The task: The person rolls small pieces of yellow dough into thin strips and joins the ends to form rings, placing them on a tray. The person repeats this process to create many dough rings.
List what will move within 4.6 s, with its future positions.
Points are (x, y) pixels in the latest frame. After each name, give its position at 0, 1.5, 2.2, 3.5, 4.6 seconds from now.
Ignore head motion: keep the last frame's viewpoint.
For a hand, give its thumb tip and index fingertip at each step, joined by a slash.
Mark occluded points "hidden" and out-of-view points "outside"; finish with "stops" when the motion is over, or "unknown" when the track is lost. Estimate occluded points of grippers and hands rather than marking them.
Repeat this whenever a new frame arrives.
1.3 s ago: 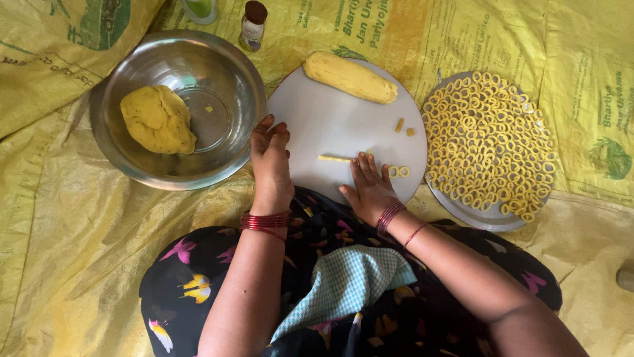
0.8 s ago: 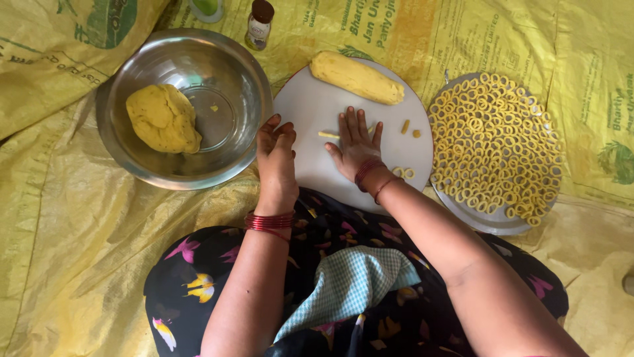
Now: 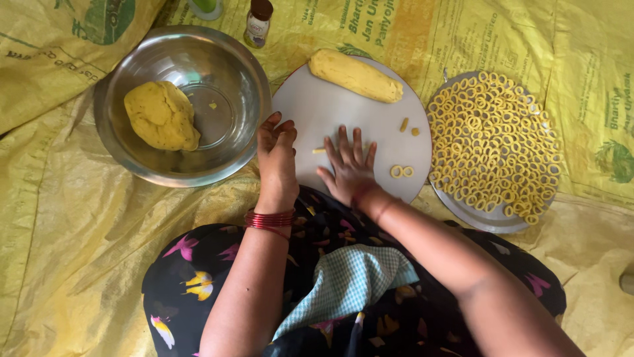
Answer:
thin yellow dough strip: (341, 150) (343, 154) (335, 129) (341, 148) (334, 146)
right hand: (318, 169)/(327, 138) (325, 195)/(324, 161) (300, 151)/(306, 115) (317, 197)/(313, 162) (317, 194)/(314, 160)

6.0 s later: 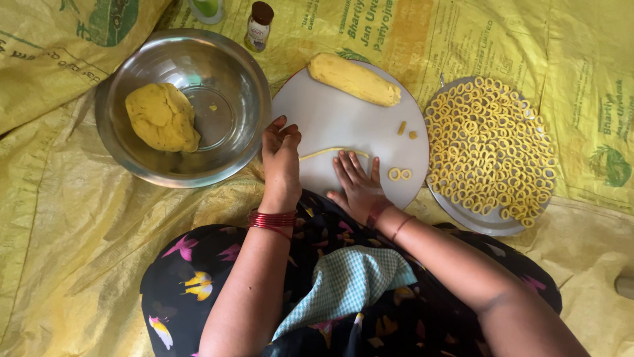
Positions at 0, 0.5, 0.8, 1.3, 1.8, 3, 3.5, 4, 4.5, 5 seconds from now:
thin yellow dough strip: (335, 149) (329, 128) (335, 151) (336, 135) (335, 149) (335, 142) (336, 132) (334, 143) stops
right hand: (329, 195)/(337, 160) (315, 146)/(327, 115) (329, 195)/(336, 161) (326, 155)/(338, 124) (331, 187)/(337, 152) (343, 188)/(354, 155) (332, 148)/(345, 118) (339, 187)/(343, 153) (326, 157)/(336, 124) (332, 189)/(339, 155)

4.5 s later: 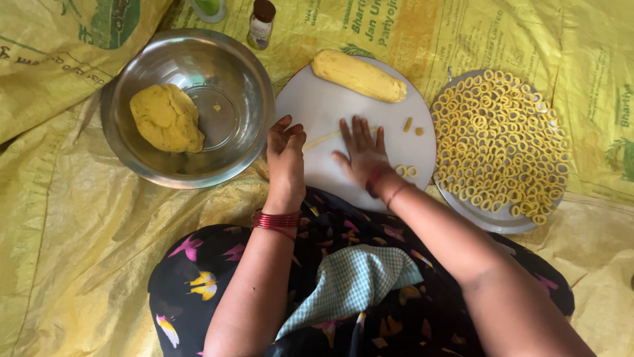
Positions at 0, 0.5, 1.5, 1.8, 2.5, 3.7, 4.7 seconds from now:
thin yellow dough strip: (341, 132) (341, 134) (347, 130) (349, 128) (345, 144) (340, 147) (338, 156)
left hand: (300, 134)/(290, 118) (301, 134)/(292, 120) (302, 136)/(293, 122) (302, 136)/(291, 122) (316, 139)/(313, 127) (331, 186)/(327, 163) (323, 185)/(321, 165)
right hand: (333, 153)/(342, 120) (339, 186)/(346, 151) (346, 174)/(354, 140) (349, 147)/(361, 115) (363, 175)/(367, 146) (360, 166)/(366, 138) (346, 193)/(361, 161)

